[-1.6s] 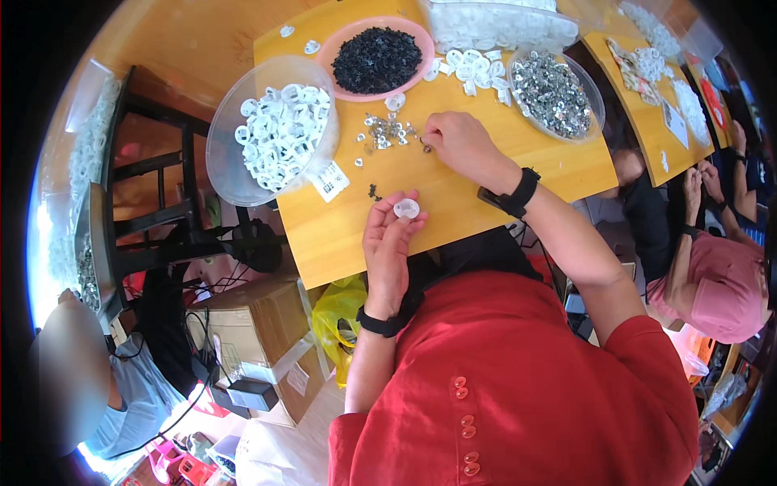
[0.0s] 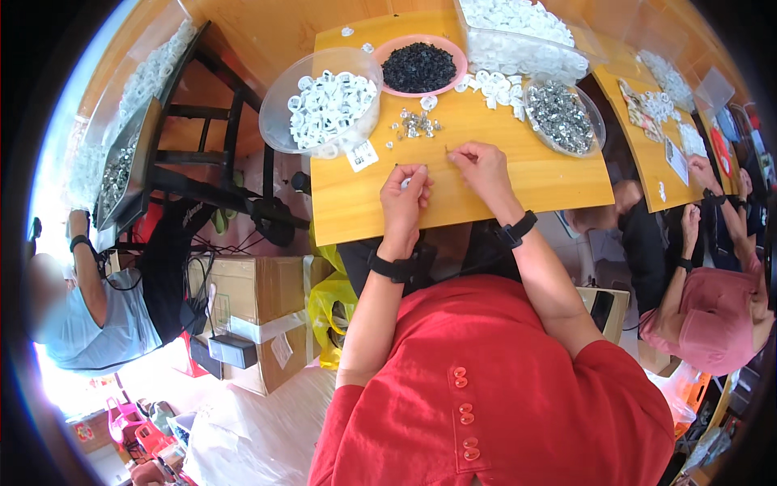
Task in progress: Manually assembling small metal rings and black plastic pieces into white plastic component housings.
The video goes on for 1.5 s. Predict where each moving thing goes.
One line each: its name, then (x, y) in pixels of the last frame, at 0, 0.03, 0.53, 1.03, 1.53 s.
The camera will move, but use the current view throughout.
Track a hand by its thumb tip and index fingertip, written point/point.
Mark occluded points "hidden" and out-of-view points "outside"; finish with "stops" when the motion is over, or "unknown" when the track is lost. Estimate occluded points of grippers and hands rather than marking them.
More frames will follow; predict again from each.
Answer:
small metal ring piece: (447, 151) (446, 151) (421, 175) (420, 172) (426, 165)
left hand: (423, 169)/(423, 172) (422, 170)/(423, 173) (415, 171)/(416, 170) (412, 172)/(413, 174) (397, 163)/(405, 156)
right hand: (449, 157)/(456, 159) (449, 157)/(456, 159) (431, 181)/(435, 172) (430, 173)/(431, 169) (434, 170)/(434, 173)

